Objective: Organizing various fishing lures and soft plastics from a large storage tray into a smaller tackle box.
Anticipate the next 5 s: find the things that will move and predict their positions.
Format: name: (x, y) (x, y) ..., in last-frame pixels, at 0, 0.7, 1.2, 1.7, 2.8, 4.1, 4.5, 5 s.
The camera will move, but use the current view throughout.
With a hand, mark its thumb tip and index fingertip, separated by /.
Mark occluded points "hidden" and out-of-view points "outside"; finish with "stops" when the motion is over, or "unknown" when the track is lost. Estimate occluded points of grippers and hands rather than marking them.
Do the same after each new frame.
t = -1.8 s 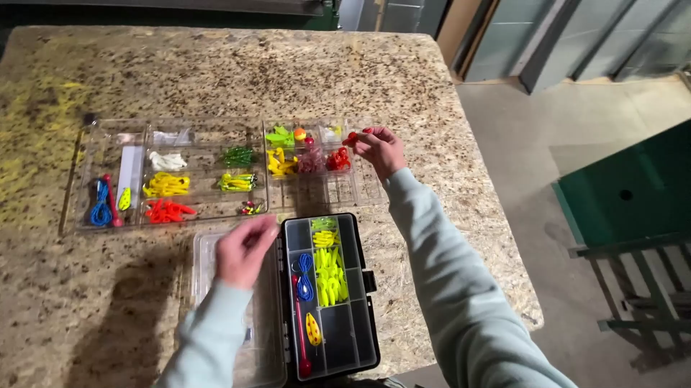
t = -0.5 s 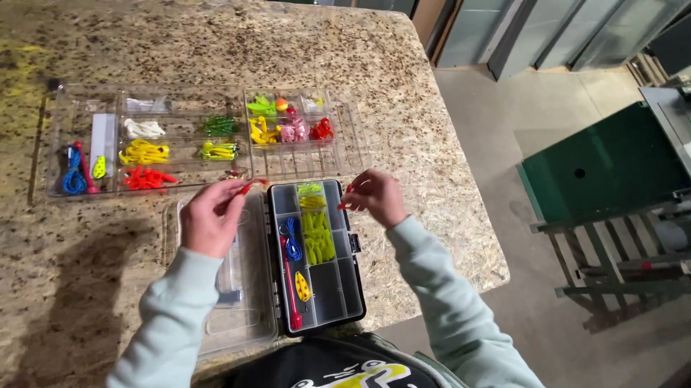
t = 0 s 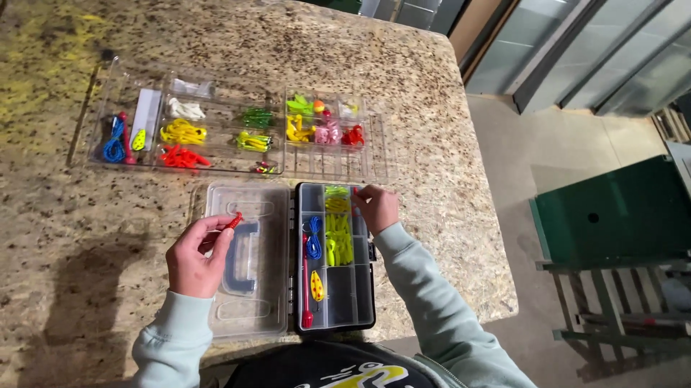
red soft plastic lure: (234, 221) (245, 220) (272, 219) (349, 230) (359, 207) stops
red soft plastic lure: hidden hidden hidden hidden hidden hidden (357, 129) (360, 144)
left hand: (228, 230)/(228, 220) (236, 236)/(238, 225) (263, 229)/(266, 221) (347, 225)/(347, 221) (266, 216)/(267, 208) (242, 215)/(247, 210) (251, 211)/(255, 206) (296, 210)/(303, 195)
right hand: (349, 196)/(358, 196) (361, 208)/(358, 202) (361, 211)/(354, 205) (343, 238)/(348, 227) (359, 202)/(358, 198) (342, 135)/(354, 130) (356, 120)/(358, 119) (379, 142)/(373, 142)

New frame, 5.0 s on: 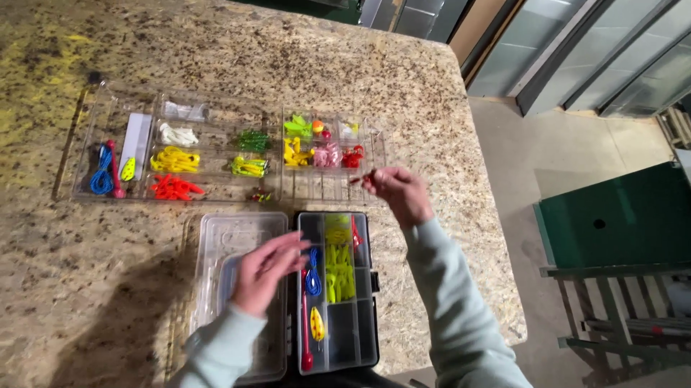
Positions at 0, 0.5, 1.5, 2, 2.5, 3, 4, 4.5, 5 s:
red soft plastic lure: (360, 179) (345, 254) (360, 234) (357, 229) (357, 229) (357, 229) (357, 229) (357, 229) hidden
red soft plastic lure: hidden hidden hidden hidden hidden hidden (361, 140) (362, 139) (333, 202)
red curly-tail soft lure: hidden hidden hidden hidden hidden hidden (357, 148) (346, 170) (328, 204)
left hand: (292, 254)/(299, 235) (338, 246)/(334, 231) (356, 219)/(357, 218) (306, 189)/(307, 182) (248, 237)/(249, 229) (241, 246)/(244, 241) (250, 247)/(253, 239) (252, 251)/(255, 243) (315, 234)/(301, 211)
right hand: (380, 174)/(374, 175) (346, 269)/(354, 261) (356, 244)/(358, 246) (369, 171)/(369, 166) (345, 148)/(347, 152) (343, 153)/(346, 153) (369, 130)/(367, 130) (369, 131)/(365, 133) (344, 190)/(338, 189)

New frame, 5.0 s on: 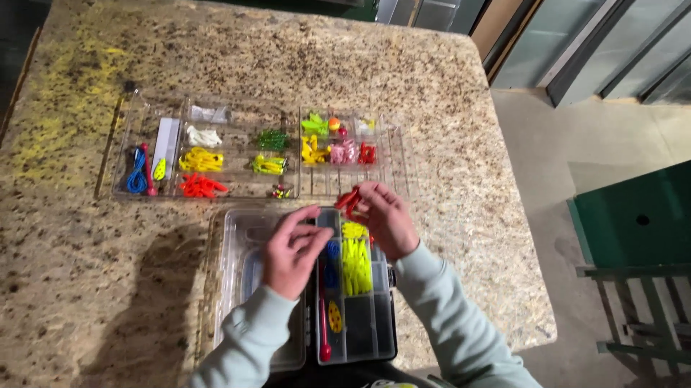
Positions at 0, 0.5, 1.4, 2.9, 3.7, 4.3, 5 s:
red soft plastic lure: (350, 199) (358, 248) (372, 228) hidden hidden hidden hidden
red curly-tail soft lure: (344, 202) (335, 241) (298, 269) (375, 231) stops
left hand: (331, 231)/(318, 209) (323, 248)/(319, 242) (288, 257)/(294, 243) (332, 263)/(332, 243) (303, 257)/(303, 241) (273, 253)/(275, 242) (285, 251)/(289, 241)
right hand: (360, 187)/(354, 187) (370, 236)/(360, 230) (366, 215)/(373, 214) (372, 227)/(378, 222) (377, 221)/(372, 218) (366, 150)/(358, 149) (375, 145)/(378, 141)

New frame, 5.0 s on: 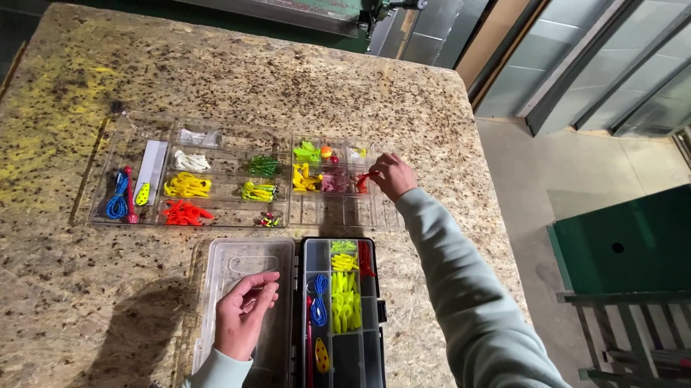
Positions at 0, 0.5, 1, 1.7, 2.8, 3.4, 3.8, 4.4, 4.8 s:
red soft plastic lure: (364, 180) (360, 234) (360, 305) (397, 279) (373, 277) (373, 277) hidden hidden hidden
red soft plastic lure: (363, 183) (351, 232) (345, 312) (322, 317) (309, 310) (352, 305) (368, 274) stops
left hand: (272, 288)/(276, 276) (322, 279)/(317, 258) (339, 319)/(331, 291) (313, 324)/(323, 310) (308, 312)/(306, 295) (335, 316)/(337, 304) (308, 310)/(310, 295) (303, 307)/(304, 294) (302, 307)/(305, 294)
right hand: (366, 175)/(369, 171) (354, 235)/(357, 228) (356, 308)/(359, 295) (386, 283)/(393, 284) (386, 283)/(383, 287) (352, 310)/(357, 304) (364, 278)/(368, 277) (368, 277)/(366, 272) (367, 274)/(364, 268)

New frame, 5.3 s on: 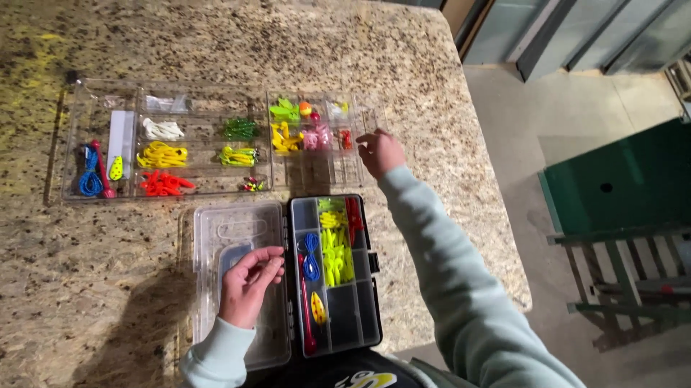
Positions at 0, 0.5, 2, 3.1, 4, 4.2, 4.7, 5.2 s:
red soft plastic lure: (345, 138) (347, 143) (358, 232) (357, 229) hidden hidden hidden hidden
small red soft plastic lure: hidden hidden (350, 146) (350, 146) (348, 142) (356, 139) (356, 235) (356, 230)
left hand: (279, 263)/(282, 251) (266, 259)/(268, 249) (292, 268)/(296, 260) (287, 256)/(291, 249) (269, 264)/(270, 253) (273, 262)/(276, 253) (298, 265)/(302, 257) (297, 271)/(300, 263)
right hand: (360, 145)/(356, 139) (341, 142)/(348, 133) (359, 237)/(358, 239) (369, 182)/(369, 178) (340, 135)/(338, 134) (360, 145)/(355, 137) (357, 234)/(353, 236) (351, 240)/(351, 237)

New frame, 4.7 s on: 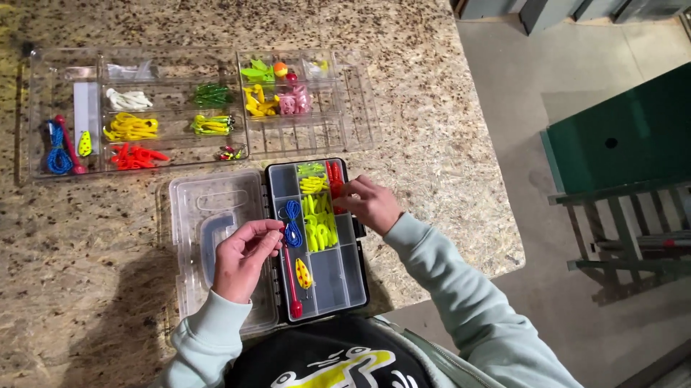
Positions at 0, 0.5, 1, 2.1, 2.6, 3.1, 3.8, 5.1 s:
bunch of yellow soft lures: (260, 101) (260, 101) (260, 101) (260, 101) (274, 98) (260, 82) (306, 247) (301, 270)
yellow soft plastic lure: hidden hidden hidden hidden hidden hidden (318, 239) (358, 255)
left hand: (276, 233)/(280, 225) (274, 239)/(277, 231) (254, 196)/(257, 191) (266, 105)/(267, 94) (270, 109)/(272, 98) (258, 84)/(252, 71) (317, 246)/(310, 236) (313, 271)/(303, 258)
right hand: (340, 200)/(336, 202) (334, 207)/(334, 204) (338, 202)/(334, 203) (409, 230)/(406, 225) (399, 229)/(395, 223) (389, 228)/(387, 223) (320, 246)/(320, 241) (353, 261)/(357, 261)

